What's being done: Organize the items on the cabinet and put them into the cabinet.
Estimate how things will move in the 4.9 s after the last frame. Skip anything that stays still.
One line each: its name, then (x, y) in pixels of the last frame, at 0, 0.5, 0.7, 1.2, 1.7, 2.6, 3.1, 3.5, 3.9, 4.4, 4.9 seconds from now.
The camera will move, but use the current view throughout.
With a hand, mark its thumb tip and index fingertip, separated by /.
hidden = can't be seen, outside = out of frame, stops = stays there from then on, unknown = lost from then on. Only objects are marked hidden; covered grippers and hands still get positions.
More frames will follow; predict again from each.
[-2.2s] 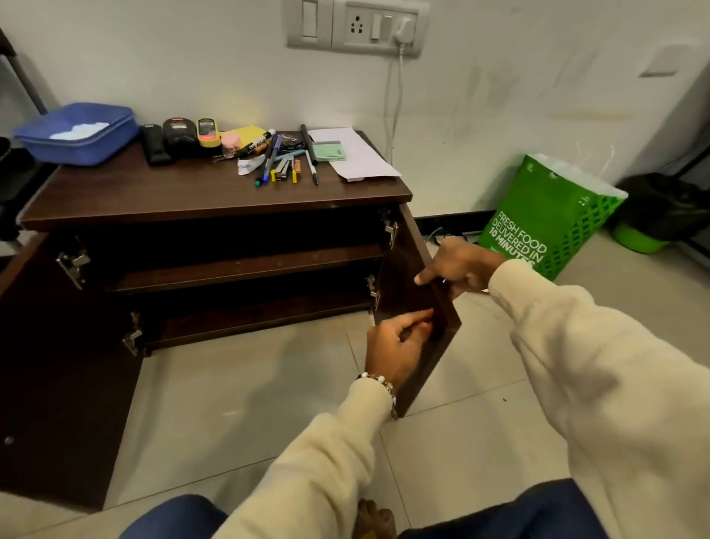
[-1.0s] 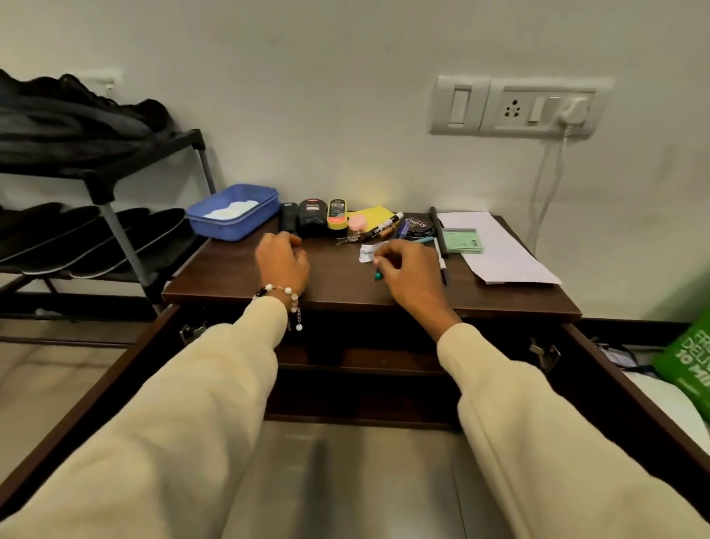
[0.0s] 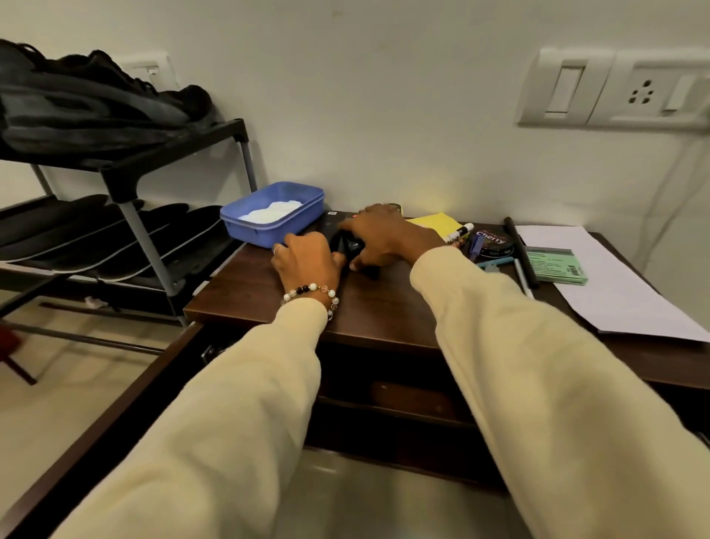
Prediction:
long black shoe brush: (332, 235) (293, 286) (269, 319) (247, 440) (277, 361) hidden hidden hidden hidden (273, 368) (273, 368)
black shoe shine sponge case: (354, 243) (334, 283) (332, 316) (343, 404) (328, 347) hidden hidden hidden hidden (310, 355) (310, 355)
yellow Kiwi shoe shine sponge: (390, 225) (390, 225) (390, 225) (390, 225) (390, 225) (390, 225) (391, 219) (385, 217) (359, 241) (331, 424) (356, 353)
small pink-lidded jar: (415, 236) (415, 236) (415, 236) (415, 236) (415, 236) (415, 236) (416, 232) (417, 228) (433, 245) (402, 414) (390, 363)
left hand: (335, 249)/(312, 250) (297, 303)/(277, 316) (265, 338)/(249, 337) (255, 478)/(222, 452) (282, 379)/(258, 364) (323, 296)/(319, 292) (408, 228)/(376, 234) (396, 221)/(367, 224) (360, 249)/(350, 250) (328, 447)/(308, 427) (365, 374)/(336, 378)
right hand: (347, 266)/(339, 230) (327, 332)/(314, 302) (324, 365)/(317, 322) (326, 444)/(324, 409) (325, 374)/(308, 347) (393, 305)/(385, 294) (415, 237)/(426, 217) (407, 236)/(418, 214) (419, 249)/(437, 227) (389, 426)/(401, 396) (382, 371)/(393, 347)

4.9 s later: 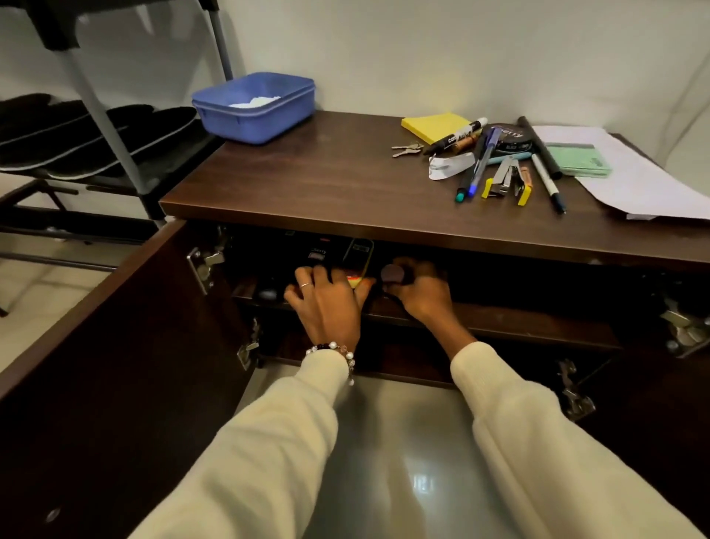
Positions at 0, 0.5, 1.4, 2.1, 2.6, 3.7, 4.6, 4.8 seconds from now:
small pink-lidded jar: (392, 275) (379, 267) hidden hidden hidden (382, 269) stops
black pen with green end: (470, 169) (470, 169) (492, 148) (476, 155) (489, 133) (410, 281) hidden hidden
blue-capped ballpoint pen: (484, 162) (484, 162) (484, 162) (488, 144) (589, 157) (428, 291) hidden hidden
left hand: (366, 285)/(336, 290) (355, 283)/(328, 292) (491, 177)/(450, 187) (461, 176)/(436, 175) (457, 213)/(457, 226) (399, 290)/(389, 294) (469, 190)/(466, 199) (468, 141)/(461, 140)
right hand: (384, 283)/(394, 260) (376, 279)/(386, 254) (519, 131)/(529, 152) (478, 139)/(508, 134) (563, 154)/(550, 181) (430, 272)/(448, 275) (570, 202)/(573, 212) (568, 168)/(569, 182)

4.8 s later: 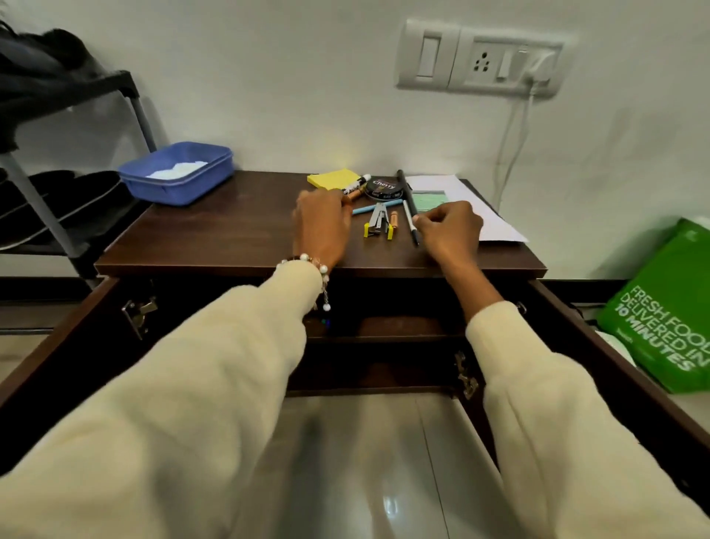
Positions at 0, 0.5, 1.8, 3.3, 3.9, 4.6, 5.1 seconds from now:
light blue pen: (376, 207) (378, 206) (349, 331) hidden hidden hidden (348, 304)
white pen with black cap: (410, 222) (404, 217) (380, 324) hidden hidden hidden (362, 298)
yellow and metal stapler: (378, 221) (378, 221) (378, 221) (378, 221) (380, 219) (372, 223) (378, 300)
long black rod: (406, 191) (406, 191) (406, 191) (406, 191) (408, 194) (412, 201) (430, 250)
left hand: (348, 199)/(345, 197) (354, 204)/(342, 199) (338, 365)/(343, 366) (366, 291)/(364, 293) (403, 232)/(364, 223) (386, 220)/(358, 229) (388, 327)/(373, 309)
right hand: (415, 214)/(419, 222) (405, 220)/(418, 221) (386, 351)/(385, 355) (383, 296)/(387, 306) (413, 214)/(423, 219) (425, 211)/(434, 221) (458, 333)/(444, 339)

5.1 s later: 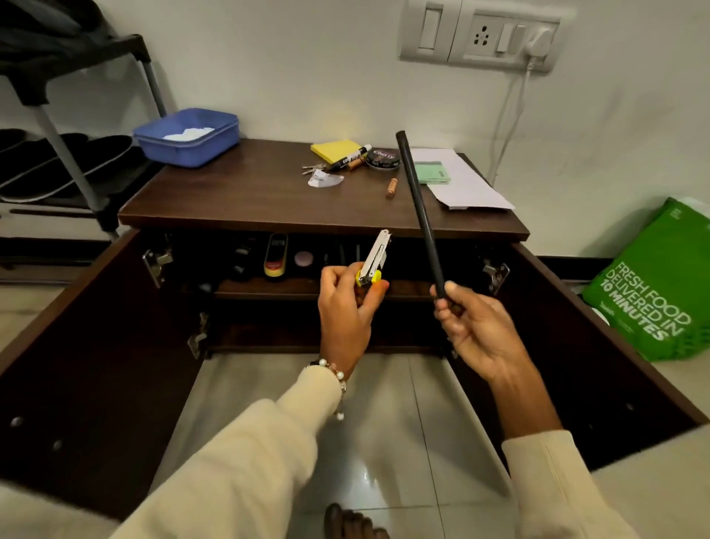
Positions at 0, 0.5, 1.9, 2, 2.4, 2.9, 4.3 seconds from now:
yellow and metal stapler: (374, 259) (362, 291) (376, 279) stops
long black rod: (422, 214) (417, 312) (395, 275) (395, 275) (395, 275) (395, 275) hidden
left hand: (382, 282)/(369, 267) (371, 303)/(354, 296) (367, 225)/(356, 229) (355, 192)/(345, 194) (353, 168)/(344, 165) (358, 162)/(342, 160) (401, 272)/(399, 280)
right hand: (443, 288)/(431, 293) (434, 335)/(430, 341) (416, 200)/(411, 211) (397, 190)/(402, 187) (372, 190)/(385, 189) (384, 179)/(389, 182) (428, 278)/(433, 275)

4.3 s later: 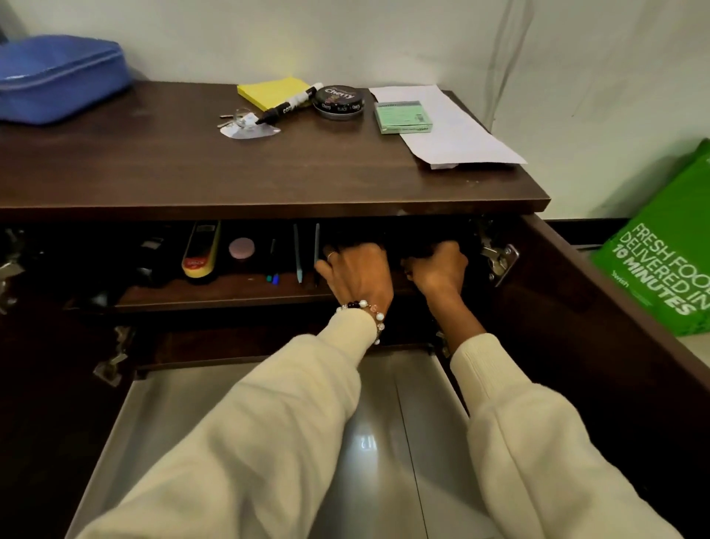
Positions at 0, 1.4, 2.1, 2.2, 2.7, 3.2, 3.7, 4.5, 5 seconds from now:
green sticky note pack: (402, 117) (402, 117) (402, 117) (402, 117) (414, 123) (417, 97) (312, 320) (297, 361) (337, 315)
folded white paper: (446, 128) (446, 128) (446, 128) (446, 128) (441, 125) (469, 111) (435, 231) (372, 350) (383, 318)
left hand: (370, 254)/(369, 263) (379, 251)/(369, 251) (391, 105)/(378, 93) (394, 112)/(386, 80) (412, 133)/(414, 99) (441, 125)/(406, 60) (333, 367)/(294, 270) (303, 384)/(281, 335) (338, 327)/(323, 314)
right hand: (406, 258)/(413, 254) (422, 259)/(425, 251) (524, 102)/(527, 109) (503, 99)/(522, 106) (450, 146)/(495, 135) (524, 128)/(527, 131) (475, 335)/(465, 292) (402, 378)/(401, 348) (410, 302)/(411, 301)

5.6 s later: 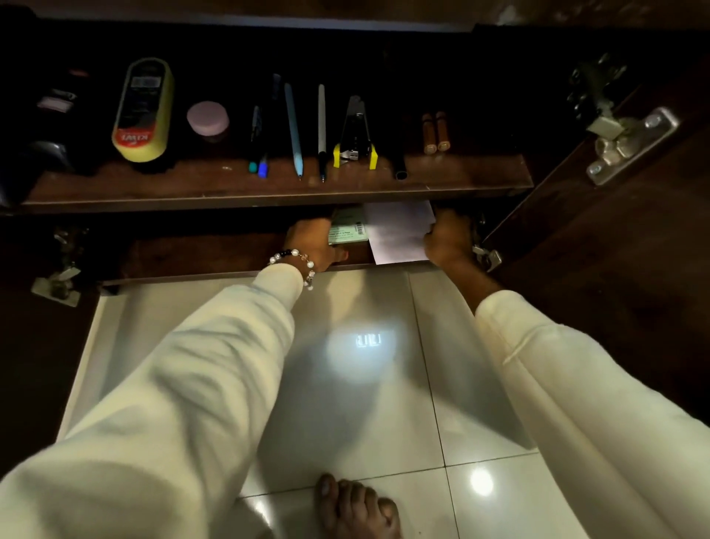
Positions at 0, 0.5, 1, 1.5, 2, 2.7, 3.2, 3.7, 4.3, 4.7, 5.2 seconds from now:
black and white marker: outside outside outside outside outside (182, 283) (236, 248) (252, 232) (238, 234) stops
round Cherry shoe polish tin: outside outside outside outside outside (266, 256) (315, 248) (290, 224) (287, 231) stops
left hand: (348, 254)/(333, 224) (297, 247)/(310, 230) outside outside outside (150, 340)/(163, 342) (222, 265)/(219, 282) (250, 242)/(236, 255) (228, 252)/(216, 265) outside outside
right hand: (435, 229)/(440, 214) (400, 223)/(377, 214) outside outside outside (269, 291)/(273, 231) (297, 273)/(318, 235) (283, 239)/(308, 213) (306, 242)/(303, 228) outside outside

